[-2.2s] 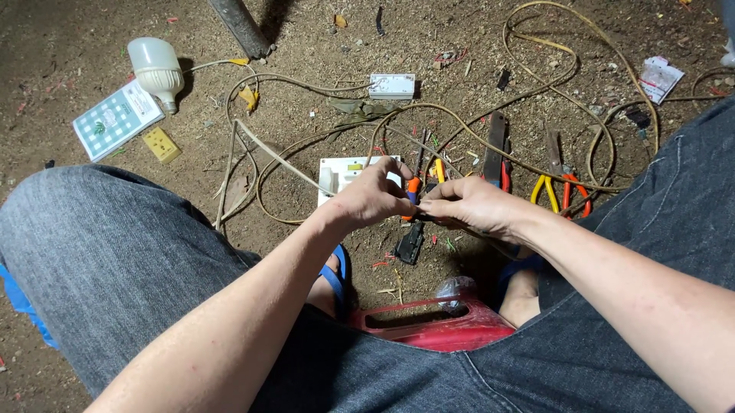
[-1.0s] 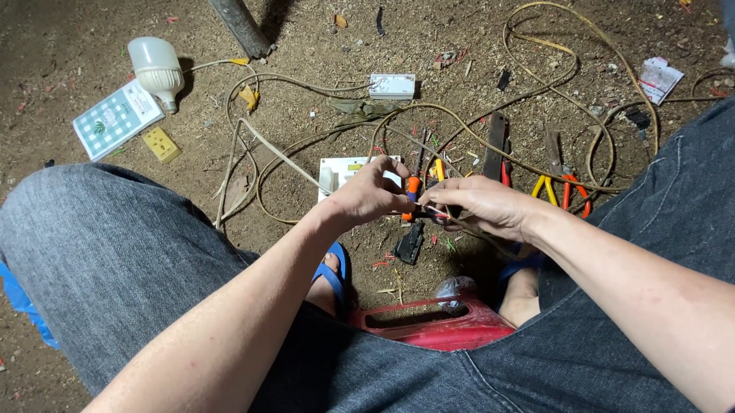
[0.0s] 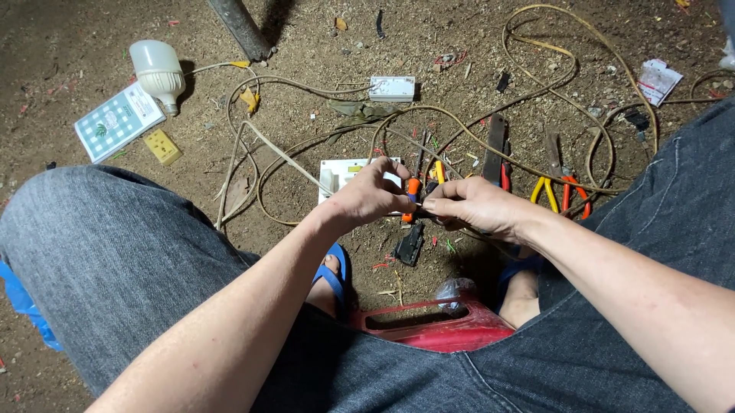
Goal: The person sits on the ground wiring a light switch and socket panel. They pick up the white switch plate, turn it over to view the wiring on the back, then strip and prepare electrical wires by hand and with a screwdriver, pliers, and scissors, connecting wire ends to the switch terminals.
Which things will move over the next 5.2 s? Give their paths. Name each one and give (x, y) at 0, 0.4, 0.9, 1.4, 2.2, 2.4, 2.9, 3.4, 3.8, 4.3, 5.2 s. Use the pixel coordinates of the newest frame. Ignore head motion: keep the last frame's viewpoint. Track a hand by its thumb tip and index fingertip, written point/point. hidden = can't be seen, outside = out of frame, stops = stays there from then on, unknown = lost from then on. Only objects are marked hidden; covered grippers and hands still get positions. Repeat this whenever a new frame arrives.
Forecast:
black electrical tape roll: (442, 216) (441, 216) (441, 216) (440, 216) (439, 217) (440, 219) (445, 214) (437, 201) (426, 183) (412, 157) (414, 168)
white electrical cable: (279, 157) (281, 157) (281, 157) (282, 154) (284, 152) (284, 153) (282, 152) (281, 152) (271, 151) (273, 140) (285, 144)
long tan electrical cable: (488, 147) (489, 148) (489, 148) (488, 148) (488, 148) (489, 149) (488, 150) (484, 153) (456, 139) (477, 154) (484, 162)
left hand: (419, 209)/(409, 180) (419, 211)/(408, 181) (421, 209)/(407, 180) (423, 209)/(410, 179) (420, 208)/(412, 176) (421, 206)/(411, 176) (407, 186)/(397, 160) (407, 179)/(394, 150) (417, 178)/(404, 146) (387, 168)/(388, 146) (407, 159)/(398, 146)
right hand: (428, 206)/(429, 207) (430, 212)/(430, 205) (430, 207)/(432, 205) (429, 202)/(431, 205) (427, 200)/(431, 203) (427, 202)/(432, 206) (427, 207)/(430, 203) (428, 182)/(431, 193) (433, 174)/(436, 181) (418, 192)/(412, 191) (424, 210)/(418, 211)

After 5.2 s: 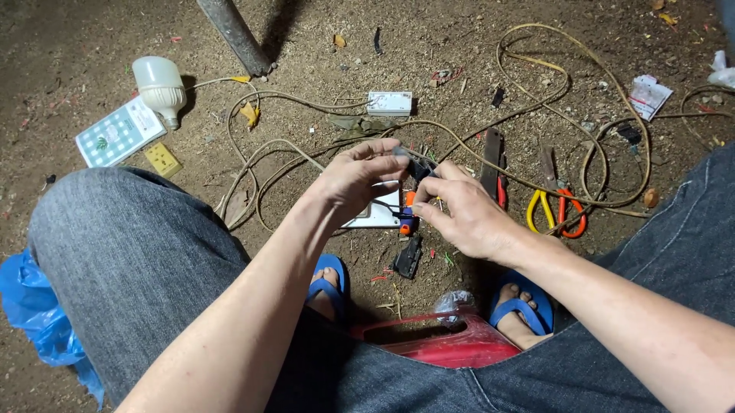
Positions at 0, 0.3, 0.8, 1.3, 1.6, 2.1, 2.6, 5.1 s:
black electrical tape roll: (416, 168) (414, 171) (403, 173) (424, 170) (425, 169) (369, 134) (366, 133) (378, 210)
scissors with yellow and orange handles: (554, 193) (554, 193) (554, 193) (554, 193) (554, 193) (554, 193) (554, 193) (522, 201)
long tan electrical cable: (485, 162) (485, 162) (484, 160) (483, 158) (485, 154) (488, 155) (483, 157) (480, 142)
left hand: (409, 159)/(399, 146) (405, 156)/(400, 153) (380, 149)/(388, 149) (412, 162)/(402, 173) (423, 171)/(415, 177) (345, 131)/(353, 133) (339, 133)/(351, 132) (368, 195)/(365, 200)
right hand: (425, 210)/(420, 210) (425, 214)/(419, 214) (419, 213)/(415, 215) (418, 205)/(417, 205) (416, 207)/(418, 208) (410, 203)/(411, 207) (424, 178)/(423, 182) (517, 207)/(530, 217)

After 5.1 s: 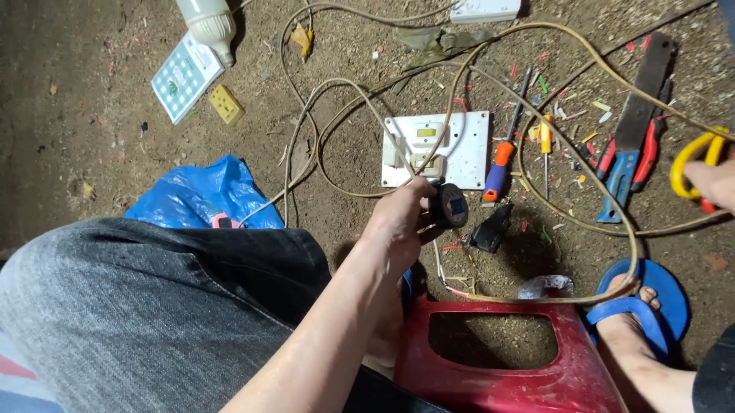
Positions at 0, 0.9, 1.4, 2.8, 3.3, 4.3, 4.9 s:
black electrical tape roll: (449, 208) (461, 212) (438, 188) (429, 192) (426, 202) (471, 181) (448, 175)
scissors with yellow and orange handles: (706, 161) outside (652, 212) (522, 335) (519, 348) (697, 253) (723, 211)
left hand: (435, 190)/(433, 190) (457, 198)/(465, 198) (451, 181)/(435, 165) (439, 196)/(432, 160) (444, 179)/(442, 170) (478, 158)/(479, 158) (463, 153)/(459, 144)
right hand: (689, 158)/(712, 173) outside (617, 145)/(606, 181) (496, 290)/(525, 230) (493, 286)/(527, 234) (680, 232)/(686, 244) (692, 211)/(723, 187)

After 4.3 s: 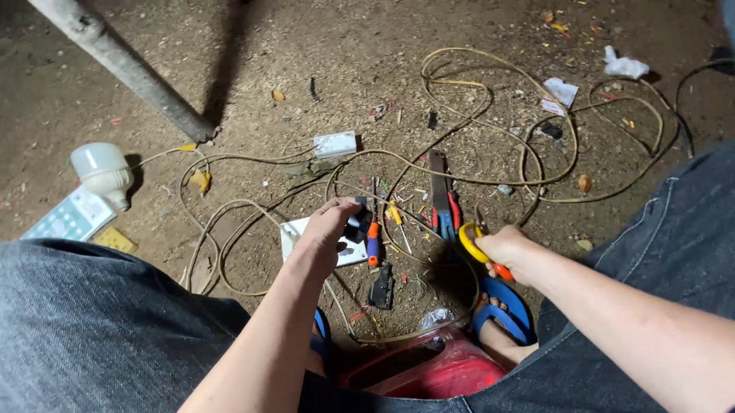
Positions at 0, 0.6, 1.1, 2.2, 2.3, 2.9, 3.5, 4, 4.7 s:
black electrical tape roll: (358, 220) (345, 224) (347, 221) (367, 224) (369, 223) (372, 229) (372, 225) (371, 234) (369, 240)
scissors with yellow and orange handles: (482, 241) (487, 220) (484, 203) (461, 244) stops
left hand: (359, 205)/(360, 207) (351, 207)/(348, 205) (347, 206)/(344, 204) (369, 211)/(367, 210) (373, 210)/(370, 209) (379, 214)/(379, 213) (388, 234)/(383, 212) (386, 223)/(384, 216) (386, 234)/(380, 224)
right hand: (480, 240)/(490, 250) (484, 231)/(494, 217) (472, 223)/(479, 205) (385, 218)/(382, 213) (386, 219)/(383, 215) (388, 215)/(386, 214) (394, 212)/(404, 217) (395, 215)/(397, 213) (411, 211)/(412, 211)

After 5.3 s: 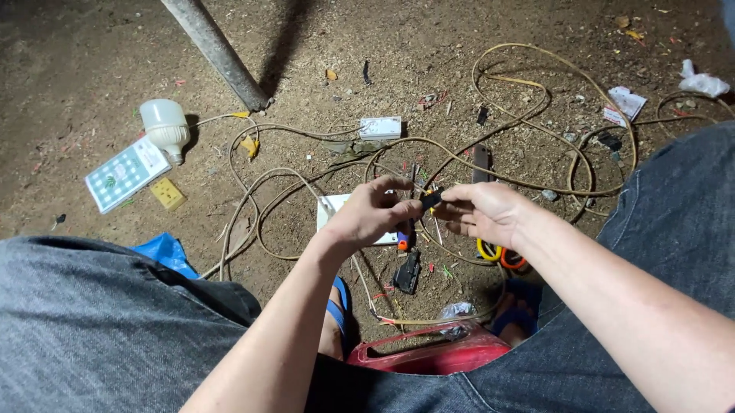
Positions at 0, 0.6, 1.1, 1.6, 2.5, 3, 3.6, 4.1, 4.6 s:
black electrical tape roll: (399, 217) (395, 200) (498, 203) (469, 205) (411, 209) (412, 203) (412, 198) (425, 190) (425, 190)
white electrical cable: (288, 171) (288, 171) (288, 171) (287, 168) (298, 120) (290, 130) (294, 133) (299, 133) (305, 132)
long tan electrical cable: (481, 170) (481, 170) (481, 170) (481, 170) (498, 174) (511, 183) stops
left hand: (426, 206)/(411, 189) (410, 199)/(411, 178) (341, 241)/(338, 245) (377, 279)/(363, 284) (388, 153)/(380, 135) (387, 156)/(377, 142) (393, 159)/(382, 144) (419, 154)/(400, 142) (424, 173)/(394, 144)
right hand: (443, 197)/(445, 195) (465, 173)/(467, 172) (511, 182)/(516, 180) (476, 204)/(479, 203) (436, 177)/(439, 173) (433, 170)/(436, 166) (433, 166)/(438, 167) (453, 158)/(453, 158) (446, 161)/(446, 163)

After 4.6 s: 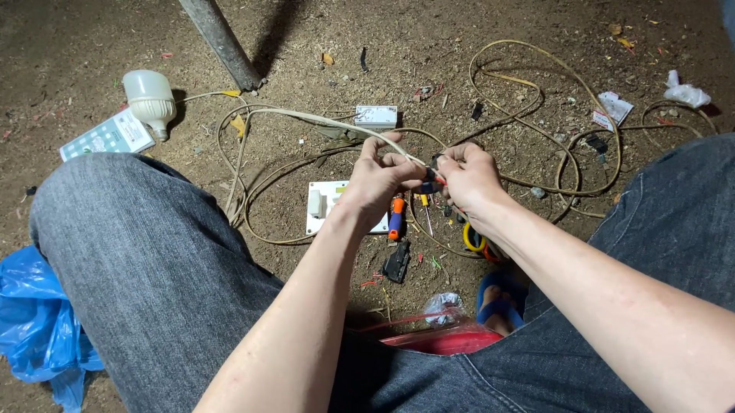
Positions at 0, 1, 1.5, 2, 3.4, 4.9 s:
black electrical tape roll: (425, 185) (425, 202) (419, 205) stops
long tan electrical cable: (505, 178) (449, 151) (451, 150) (449, 150) (447, 149) (504, 178)
left hand: (428, 168)/(398, 138) (417, 183)/(397, 148) (423, 181)/(400, 146) (425, 181)/(399, 146) (424, 182)/(401, 150) (423, 171)/(403, 140)
right hand: (446, 158)/(445, 160) (440, 178)/(439, 175) (434, 179)/(437, 180) (432, 177)/(436, 176) (439, 190)/(436, 180) (435, 180)/(433, 178)

